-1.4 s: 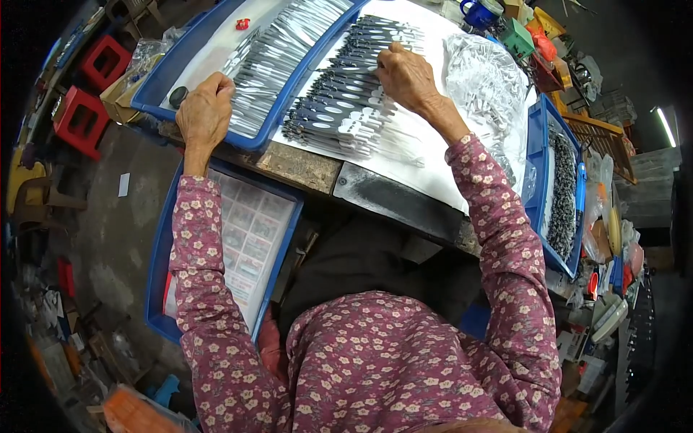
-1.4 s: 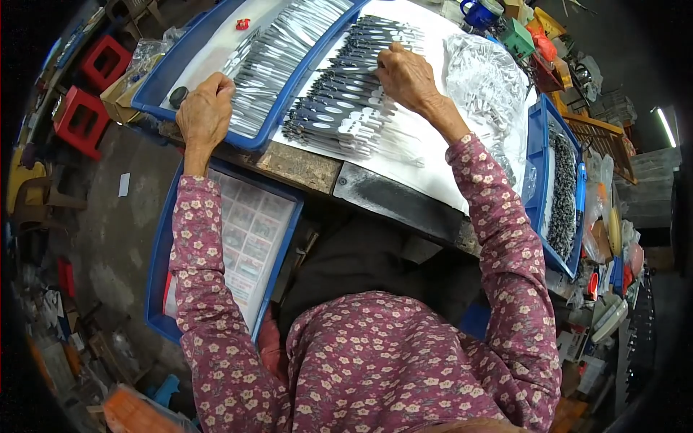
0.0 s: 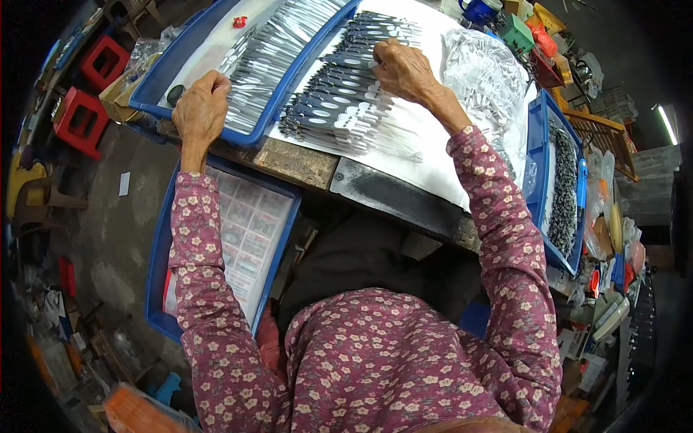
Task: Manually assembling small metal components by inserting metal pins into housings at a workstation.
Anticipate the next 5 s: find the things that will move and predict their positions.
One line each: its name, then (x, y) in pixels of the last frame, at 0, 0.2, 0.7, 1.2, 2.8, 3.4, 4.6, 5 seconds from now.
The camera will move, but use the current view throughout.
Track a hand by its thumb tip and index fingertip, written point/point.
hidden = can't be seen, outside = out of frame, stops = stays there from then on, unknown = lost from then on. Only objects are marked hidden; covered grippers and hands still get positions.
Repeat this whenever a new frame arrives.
silver metal compass leg: hidden hidden hidden hidden (422, 181) (451, 212) (433, 241) (432, 245)
silver compass leg with clamp tip: hidden hidden hidden hidden (535, 166) (523, 209) (436, 243) (434, 247)
left hand: (226, 83)/(222, 85) (226, 83)/(222, 85) (227, 84)/(221, 86) (222, 83)/(217, 83) (421, 129)/(423, 135) (458, 192)/(457, 190) (446, 214)/(440, 216) (445, 217)/(441, 222)
right hand: (379, 66)/(384, 63) (379, 67)/(383, 63) (376, 68)/(382, 62) (420, 80)/(423, 73) (536, 172)/(540, 173) (531, 193)/(523, 186) (440, 232)/(443, 202) (450, 224)/(440, 207)

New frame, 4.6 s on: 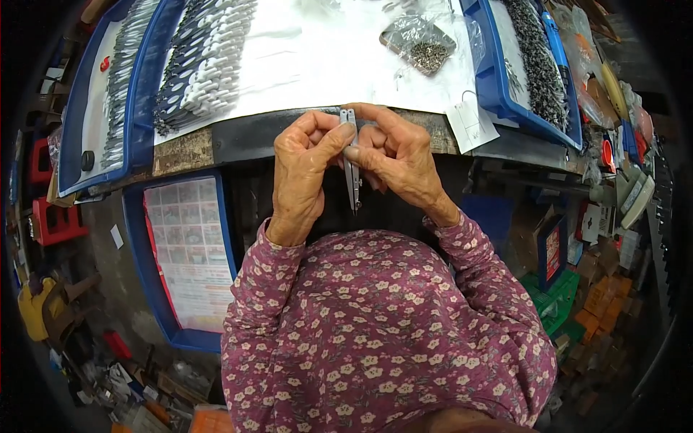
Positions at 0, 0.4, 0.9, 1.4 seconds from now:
silver metal compass leg: (348, 165) (345, 171) (337, 170) (358, 112)
silver compass leg with clamp tip: (355, 165) (352, 171) (343, 169) (364, 115)
left hand: (348, 124)/(346, 129) (347, 129)/(348, 137) (361, 133)/(362, 140) (362, 118)/(353, 118)
right hand: (351, 150)/(347, 110) (360, 135)/(345, 118) (366, 127)/(360, 126) (383, 51)/(380, 51)

